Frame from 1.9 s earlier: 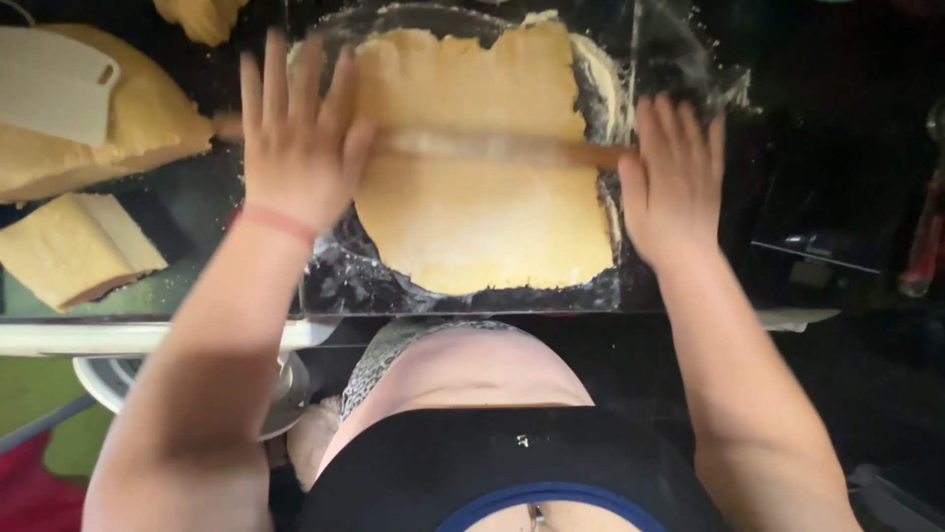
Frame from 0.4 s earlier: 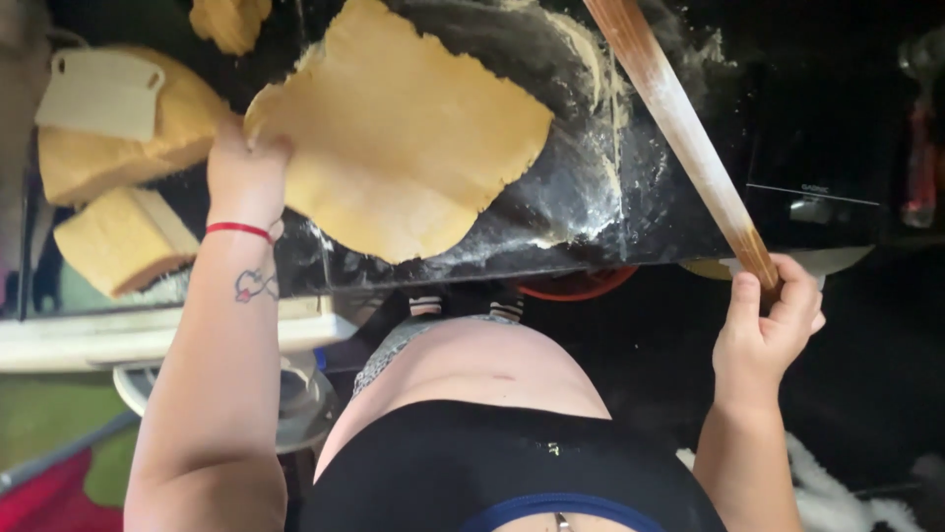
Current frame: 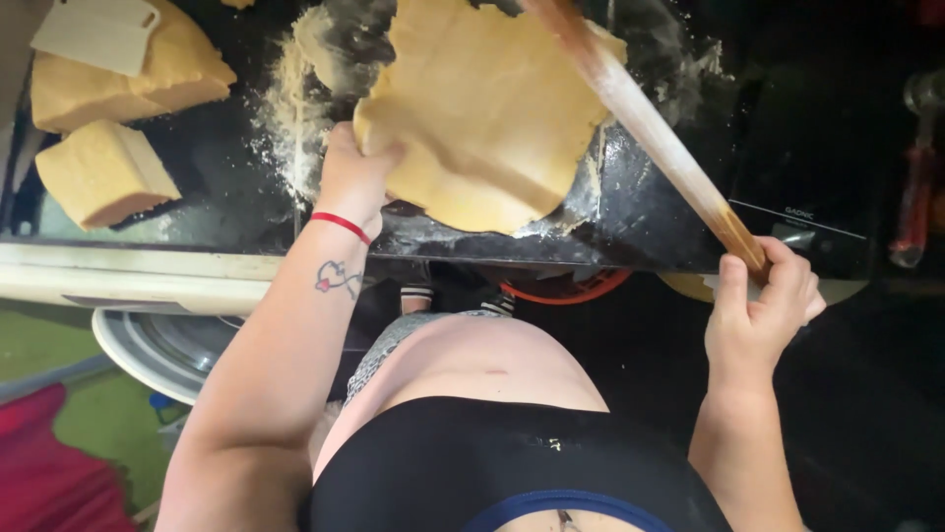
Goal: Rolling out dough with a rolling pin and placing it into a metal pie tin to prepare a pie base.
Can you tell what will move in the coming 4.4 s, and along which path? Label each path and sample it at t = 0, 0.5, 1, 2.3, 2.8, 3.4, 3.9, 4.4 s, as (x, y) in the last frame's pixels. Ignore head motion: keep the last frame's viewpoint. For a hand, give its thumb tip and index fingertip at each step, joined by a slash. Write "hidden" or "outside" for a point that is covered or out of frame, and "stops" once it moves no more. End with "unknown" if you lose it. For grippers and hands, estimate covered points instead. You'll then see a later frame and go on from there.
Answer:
wooden rolling pin: (638, 118) (462, 157) (454, 178) (457, 128) (470, 135) (485, 92) (486, 128) (505, 46)
left hand: (393, 143)/(373, 129) (268, 114)/(254, 84) (336, 90)/(315, 30) (387, 39)/outside (369, 85)/(362, 31) outside (374, 101)/(374, 48) outside
right hand: (732, 261)/(753, 245) (604, 232)/(620, 218) (590, 188)/(620, 145) (591, 138)/(634, 107) (596, 170)/(612, 164) (614, 68)/(656, 28) (616, 160)/(625, 162) outside

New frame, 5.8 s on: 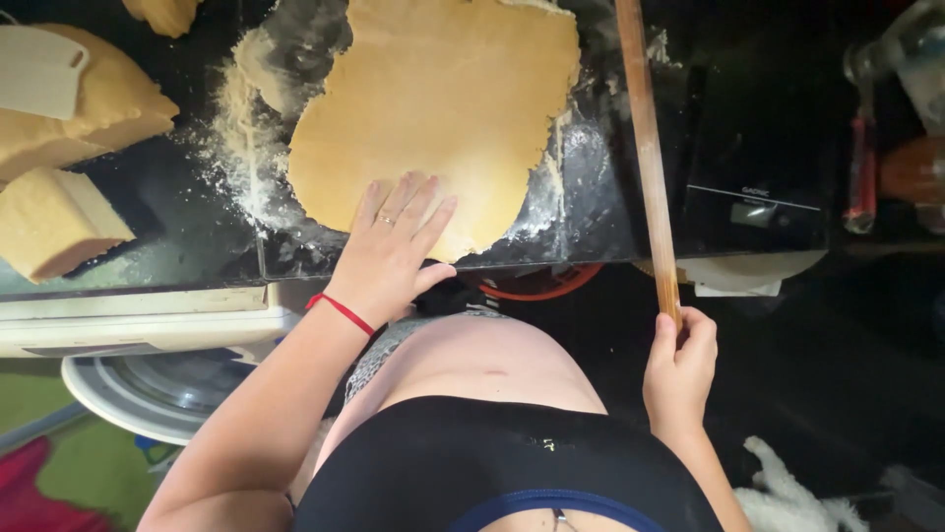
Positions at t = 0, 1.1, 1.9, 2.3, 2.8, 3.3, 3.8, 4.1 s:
wooden rolling pin: (648, 148) (635, 96) (635, 96) (635, 96) (635, 96) (626, 69) (647, 113) (644, 123)
rolled sheet of dough: (431, 118) (422, 92) (383, 67) (380, 67) (399, 117) (423, 137) stops
left hand: (456, 271)/(457, 202) (402, 184)/(422, 169) (239, 78)/(240, 65) (177, 32)/(193, 38) (287, 69)/(282, 66) (300, 81)/(297, 46) (341, 106)/(317, 37) (301, 79)/(268, 13)
right hand: (672, 316)/(683, 311) (540, 42)/(560, 9) (534, 62)/(511, 46) outside (506, 28)/(521, 34) (618, 89)/(619, 64) (642, 225)/(666, 204) (650, 231)/(666, 217)

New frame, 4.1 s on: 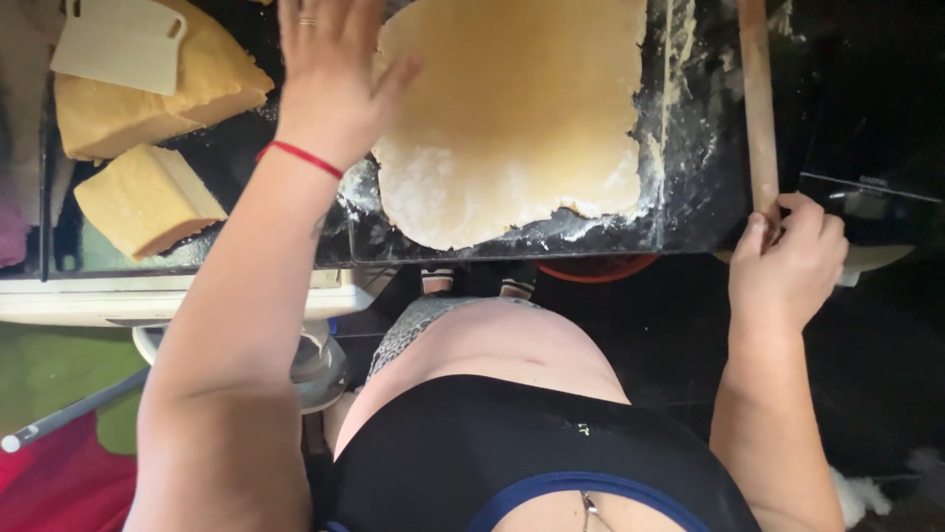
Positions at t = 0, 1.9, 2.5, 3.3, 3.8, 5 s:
wooden rolling pin: (758, 103) (481, 177) (554, 151) (558, 118) (525, 172) (509, 115)
left hand: (420, 55)/outside (504, 166)/(516, 84) unknown
right hand: (760, 222)/(783, 208) (548, 313)/(572, 317) (637, 275)/(673, 282) (741, 99)/(765, 58) (684, 193)/(705, 170) (666, 36)/outside

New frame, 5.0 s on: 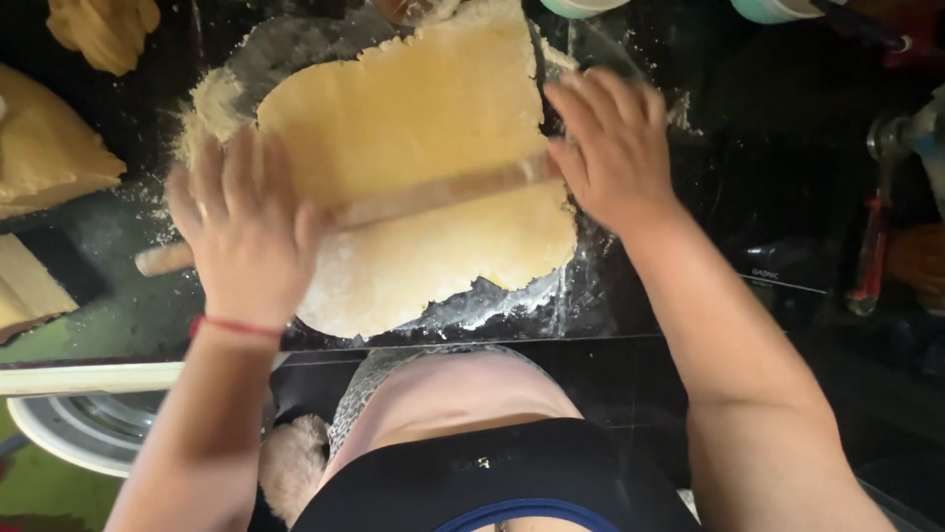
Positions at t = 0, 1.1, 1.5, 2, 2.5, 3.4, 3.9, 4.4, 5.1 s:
wooden rolling pin: (399, 202) (381, 328) (364, 266) (388, 301) (402, 198) (410, 266) (388, 175) (409, 257) (662, 236)
left hand: (306, 195)/(269, 132) (300, 347)/(240, 307) (221, 230)/(149, 178) (303, 328)/(256, 283) (257, 142)/(194, 93) (320, 297)/(274, 229) (284, 131)/(216, 52) (222, 297)/(166, 221) (359, 351)/(350, 292)
right hand: (558, 133)/(552, 91) (565, 259)/(563, 227) (512, 135)/(506, 79) (569, 239)/(576, 212) unknown

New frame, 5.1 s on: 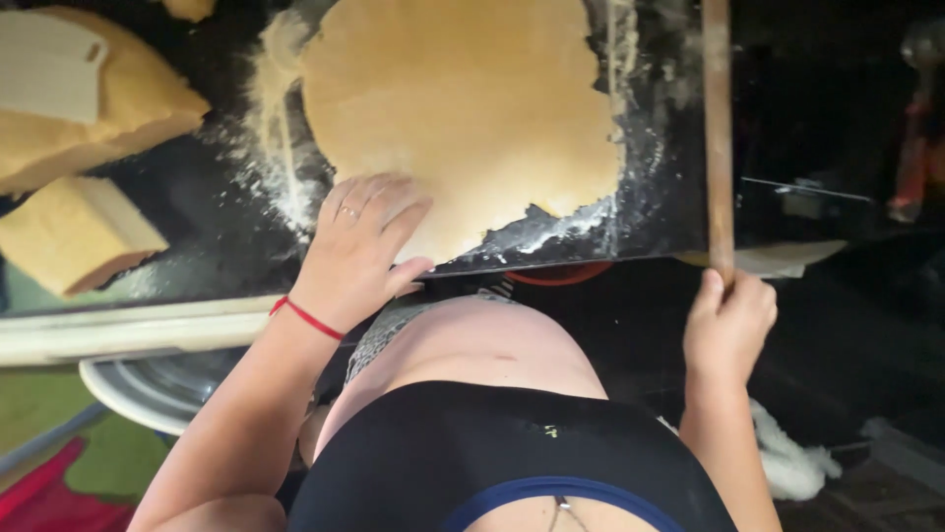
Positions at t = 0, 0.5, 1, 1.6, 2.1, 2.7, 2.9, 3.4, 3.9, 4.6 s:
wooden rolling pin: (718, 133) (728, 172) (728, 172) (728, 172) (728, 172) (684, 158) (504, 204) (451, 270) (430, 203) (462, 108)
rolled sheet of dough: (461, 106) (461, 106) (453, 98) (460, 123) (465, 130) stops
left hand: (436, 264)/(428, 204) (439, 260)/(450, 224) (432, 246)/(445, 219) (396, 256)/(418, 239) (444, 291)/(442, 214) (338, 250)/(302, 175) (313, 260)/(254, 190) (326, 270)/(310, 222) (311, 128)/(261, 77) outside
right hand: (716, 276)/(725, 279) (602, 174)/(620, 149) (590, 143)/(603, 134) (586, 210)/(588, 213) (671, 225)/(686, 212) (715, 291)/(732, 310) (673, 273)/(685, 261) (584, 250)/(591, 193) (607, 127)/(616, 69) (634, 14)/outside

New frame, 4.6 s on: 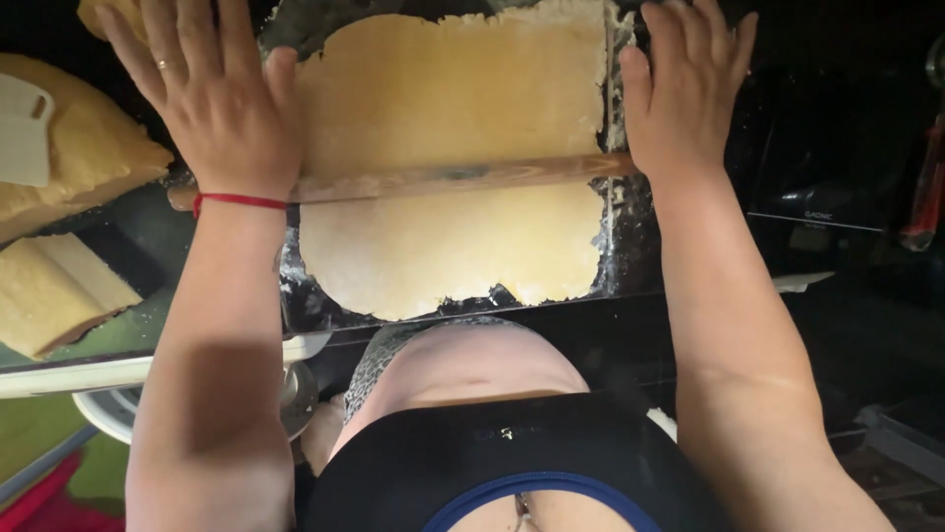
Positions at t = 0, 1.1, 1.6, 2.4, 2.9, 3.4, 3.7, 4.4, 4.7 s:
wooden rolling pin: (446, 179) (467, 114) (455, 141) (466, 191) (466, 299) (474, 423) (532, 303) (745, 281) (733, 361)
left hand: (291, 61)/outside (351, 86)/(288, 1) (319, 165)/(273, 96) (337, 236)/(282, 161) (332, 194)/(274, 122) (361, 357)/(304, 285) (377, 327)/(302, 214) (327, 216)/(269, 164) (360, 284)/(327, 229)
right hand: (636, 54)/(644, 23) (627, 82)/(654, 12) (615, 149)/(640, 88) (618, 205)/(637, 147) (596, 208)/(609, 133) (607, 305)/(610, 278) (658, 351)/(665, 331) (703, 318)/(743, 304) (582, 305)/(600, 268)

